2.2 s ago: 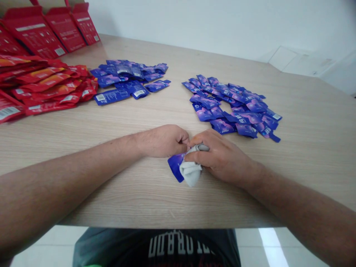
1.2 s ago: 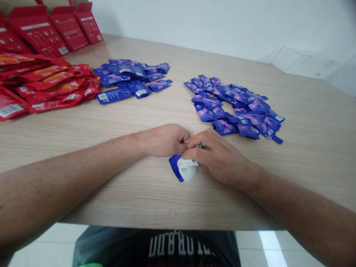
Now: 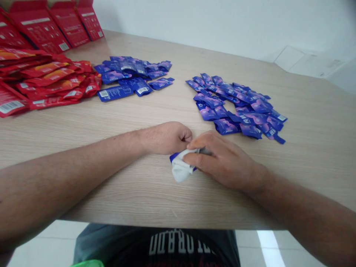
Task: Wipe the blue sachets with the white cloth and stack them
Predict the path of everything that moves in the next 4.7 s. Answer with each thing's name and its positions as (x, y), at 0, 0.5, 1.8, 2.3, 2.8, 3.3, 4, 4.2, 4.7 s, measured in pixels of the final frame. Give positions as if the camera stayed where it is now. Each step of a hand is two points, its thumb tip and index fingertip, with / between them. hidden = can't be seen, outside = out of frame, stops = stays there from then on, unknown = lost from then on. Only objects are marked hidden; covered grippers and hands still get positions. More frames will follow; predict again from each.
white cloth: (182, 167) (184, 172) (197, 160) (189, 167) (197, 158) (192, 165) (188, 174) (197, 159) (188, 167)
blue sachet: (175, 157) (175, 159) (182, 161) (176, 162) (182, 162) (177, 162) (175, 162) (182, 161) (175, 162)
right hand: (196, 163)/(188, 161) (200, 160)/(190, 162) (201, 156)/(193, 155) (200, 157)/(192, 156) (205, 152)/(195, 153) (204, 153)/(194, 156) (200, 158)/(190, 161) (203, 152)/(194, 154) (201, 156)/(190, 158)

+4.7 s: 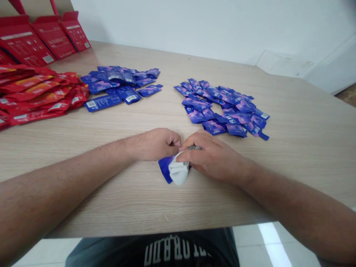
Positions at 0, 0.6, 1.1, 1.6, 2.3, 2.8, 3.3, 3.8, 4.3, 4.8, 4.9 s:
white cloth: (179, 171) (182, 169) (181, 165) (176, 176) (185, 161) (178, 175) (183, 171) (186, 161) (177, 171) (182, 174) (186, 163)

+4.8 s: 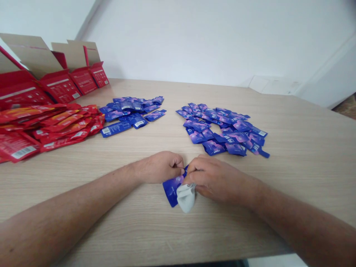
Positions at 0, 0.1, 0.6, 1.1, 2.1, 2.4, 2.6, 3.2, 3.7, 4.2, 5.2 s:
white cloth: (186, 197) (189, 184) (183, 192) (187, 197) (209, 144) (205, 148) (198, 157) (186, 174) (177, 190) (182, 202) (181, 187)
blue sachet: (174, 188) (175, 188) (170, 189) (173, 188) (186, 165) (177, 171) (175, 173) (178, 183) (167, 183) (175, 182) (171, 188)
left hand: (181, 172)/(180, 178) (181, 172)/(180, 177) (180, 172)/(179, 178) (181, 172)/(180, 178) (185, 181)/(179, 182) (176, 174)/(170, 159) (177, 182)/(172, 164) (178, 169)/(178, 172) (179, 170)/(178, 174) stops
right hand: (194, 184)/(185, 184) (195, 179)/(185, 179) (193, 182)/(184, 180) (195, 184)/(185, 184) (215, 145)/(210, 138) (212, 148)/(207, 141) (206, 157)/(199, 151) (193, 170)/(187, 168) (188, 180)/(182, 181) (190, 185)/(182, 186) (190, 179)/(183, 179)

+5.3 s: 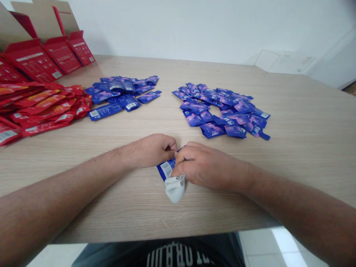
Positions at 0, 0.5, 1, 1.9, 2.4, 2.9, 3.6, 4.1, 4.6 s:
white cloth: (175, 188) (185, 163) (177, 178) (185, 164) (173, 177) (174, 172) (180, 165) (168, 181) (188, 169)
right hand: (185, 168)/(177, 171) (190, 161)/(181, 160) (189, 164)/(179, 165) (191, 162)/(181, 162) (186, 165)/(177, 164) (179, 167)/(174, 166) (185, 164)/(176, 162) (181, 169)/(173, 168) (195, 160)/(185, 160)

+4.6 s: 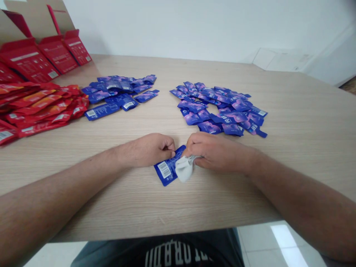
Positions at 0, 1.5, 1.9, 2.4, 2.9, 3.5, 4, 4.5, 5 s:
white cloth: (185, 168) (179, 152) (179, 176) (185, 155) (184, 156) (182, 155) (181, 155) (181, 155) (187, 174)
blue sachet: (170, 167) (173, 167) (167, 166) (137, 111) (99, 102) (105, 102) stops
blue sachet: hidden hidden hidden hidden hidden (191, 103) (201, 103) (195, 101) (173, 152)
left hand: (173, 155)/(171, 158) (171, 155)/(170, 159) (173, 155)/(172, 159) (133, 109)/(131, 113) (99, 91)/(96, 88) (176, 106)/(176, 105) (200, 111)/(199, 105) (190, 99)/(186, 98) (173, 143)/(168, 147)
right hand: (192, 158)/(182, 158) (189, 151)/(180, 149) (191, 162)/(181, 161) (194, 153)/(185, 151) (193, 152)/(185, 152) (192, 151)/(183, 148) (191, 152)/(182, 147) (191, 152)/(183, 148) (199, 165)/(189, 167)

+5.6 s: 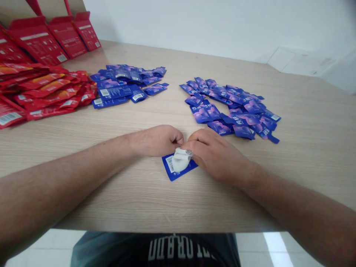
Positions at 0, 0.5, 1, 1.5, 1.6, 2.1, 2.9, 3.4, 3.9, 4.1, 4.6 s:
white cloth: (181, 159) (174, 175) (183, 159) (168, 175) (175, 174) (179, 160) (171, 172) (189, 173) (192, 161) (196, 167) (180, 161)
blue sachet: (177, 168) (172, 157) (180, 166) (170, 157) (173, 156) (180, 169) (172, 157) (180, 159) (180, 159) (181, 159) (182, 170)
right hand: (192, 154)/(184, 152) (188, 161)/(179, 161) (189, 155)/(181, 153) (184, 162)/(176, 161) (185, 162)/(177, 160) (188, 156)/(181, 154) (185, 162)/(178, 160) (197, 160)/(188, 161) (201, 156)/(191, 156) (204, 156)/(194, 158) (189, 157)/(183, 155)

